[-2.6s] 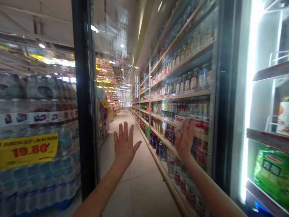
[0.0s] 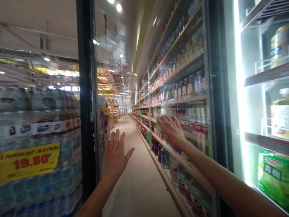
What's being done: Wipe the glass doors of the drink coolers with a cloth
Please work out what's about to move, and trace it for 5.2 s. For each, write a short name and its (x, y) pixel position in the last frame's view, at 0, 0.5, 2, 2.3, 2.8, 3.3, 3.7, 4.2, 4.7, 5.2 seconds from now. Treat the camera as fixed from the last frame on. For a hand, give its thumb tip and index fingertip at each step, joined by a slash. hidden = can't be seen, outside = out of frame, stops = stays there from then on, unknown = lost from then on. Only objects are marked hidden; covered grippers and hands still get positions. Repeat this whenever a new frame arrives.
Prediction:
small whitish cleaning cloth: (163, 123) (153, 110) (104, 139) (113, 98) (168, 93) (192, 95) (199, 100) (204, 105) (187, 112) (167, 136)
left hand: (132, 146)/(123, 132) (125, 146)/(119, 132) (96, 161)/(88, 146) (101, 147)/(95, 133) (114, 129)/(107, 113) (128, 123)/(121, 108) (137, 123)/(128, 109) (140, 126)/(130, 111) (144, 141)/(135, 125) (145, 147)/(138, 132)
right hand: (165, 128)/(159, 121) (150, 116)/(146, 106) (109, 143)/(101, 137) (113, 109)/(109, 99) (162, 97)/(163, 89) (183, 98)/(186, 90) (191, 103)/(194, 94) (196, 109)/(200, 102) (185, 119)/(187, 110) (174, 142)/(169, 132)

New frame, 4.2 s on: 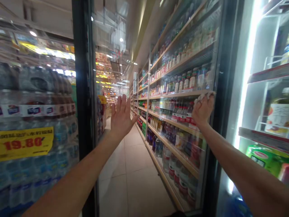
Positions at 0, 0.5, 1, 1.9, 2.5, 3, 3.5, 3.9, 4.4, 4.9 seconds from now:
small whitish cleaning cloth: (205, 99) (187, 105) (165, 127) (172, 137) (197, 137) (178, 139) (166, 141) (157, 143) (174, 145) (189, 142)
left hand: (139, 115)/(130, 100) (142, 131)/(134, 115) (143, 137)/(137, 121) (146, 146)/(139, 133) (145, 150)/(141, 137) stops
right hand: (197, 103)/(201, 96) (185, 112)/(187, 103) (172, 133)/(168, 123) (172, 146)/(169, 136) (187, 143)/(193, 133) (176, 148)/(178, 138) (168, 149)/(166, 139) (163, 150)/(158, 141) (173, 154)/(172, 145) (181, 149)/(184, 139)

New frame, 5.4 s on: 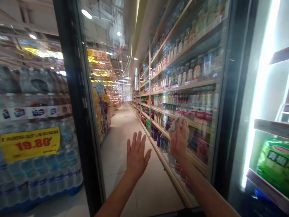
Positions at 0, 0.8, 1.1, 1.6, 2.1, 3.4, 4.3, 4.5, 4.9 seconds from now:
small whitish cleaning cloth: (178, 125) (150, 134) (119, 130) (123, 124) (133, 152) (167, 112) (202, 111) (205, 129) (192, 112)
left hand: (150, 149)/(148, 136) (152, 146)/(153, 139) (128, 137)/(127, 126) (129, 137)/(131, 128) (127, 157)/(135, 152) (169, 124)/(175, 115) (201, 121)/(206, 114) (205, 136)/(209, 135) (191, 120)/(198, 116)
right hand: (174, 135)/(178, 123) (170, 142)/(172, 130) (169, 141)/(172, 130) (169, 141)/(170, 130) (170, 134)/(169, 122) (189, 129)/(192, 118) (219, 130)/(227, 118) (224, 130)/(233, 118) (211, 128)/(217, 116)

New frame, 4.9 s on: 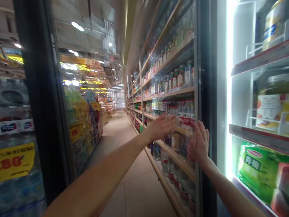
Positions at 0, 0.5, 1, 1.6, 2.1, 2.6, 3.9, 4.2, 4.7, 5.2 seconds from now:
small whitish cleaning cloth: (173, 120) (129, 97) (120, 123) (90, 123) (124, 108) (161, 121) (161, 124) (142, 132) (117, 145) (105, 158)
left hand: (172, 128)/(178, 123) (133, 111)/(136, 99) (115, 131)/(123, 122) (92, 134)/(95, 123) (124, 117)/(131, 106) (161, 126)/(168, 120) (160, 139)/(167, 132) (140, 147)/(148, 141) (114, 156)/(120, 148) (99, 165)/(104, 157)
right hand: (191, 135)/(195, 123) (166, 123)/(167, 110) (146, 122)/(143, 109) (149, 124)/(146, 112) (162, 123)/(161, 111) (179, 126)/(179, 114) (186, 135)/(188, 123) (169, 138)/(169, 127) (147, 140)/(143, 128) (140, 139)/(134, 128)

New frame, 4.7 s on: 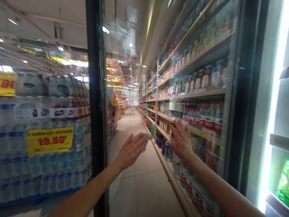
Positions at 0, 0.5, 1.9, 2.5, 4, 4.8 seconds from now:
small whitish cleaning cloth: (144, 138) (134, 148) (160, 98) (146, 76) (202, 100) (181, 118)
left hand: (142, 147)/(148, 141) (129, 153)/(136, 147) (157, 105)/(162, 95) (153, 88)/(154, 78) (159, 116)/(152, 98) (155, 128)/(151, 113)
right hand: (172, 138)/(172, 126) (166, 136)/(164, 125) (182, 117)/(184, 105) (193, 117)/(196, 105) (194, 105)/(194, 97) (180, 127)/(178, 118)

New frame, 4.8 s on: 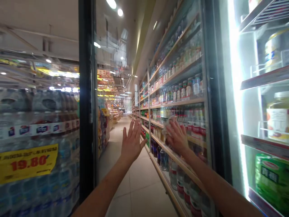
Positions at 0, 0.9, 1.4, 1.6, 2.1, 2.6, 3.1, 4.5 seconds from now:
small whitish cleaning cloth: (170, 126) (196, 144) (205, 148) (179, 140) (171, 113) (127, 106) (99, 122) (150, 156)
left hand: (146, 138)/(141, 123) (146, 156)/(143, 142) (145, 159)/(142, 147) (143, 159)/(140, 147) (129, 156)/(125, 143) (111, 145)/(106, 132) (90, 150)/(81, 137) (130, 184)/(129, 168)
right hand: (169, 134)/(166, 126) (188, 151)/(189, 142) (197, 155)/(204, 145) (179, 146)/(176, 136) (162, 121)/(164, 111) (127, 114)/(124, 104) (100, 137)/(94, 129) (149, 168)/(143, 159)

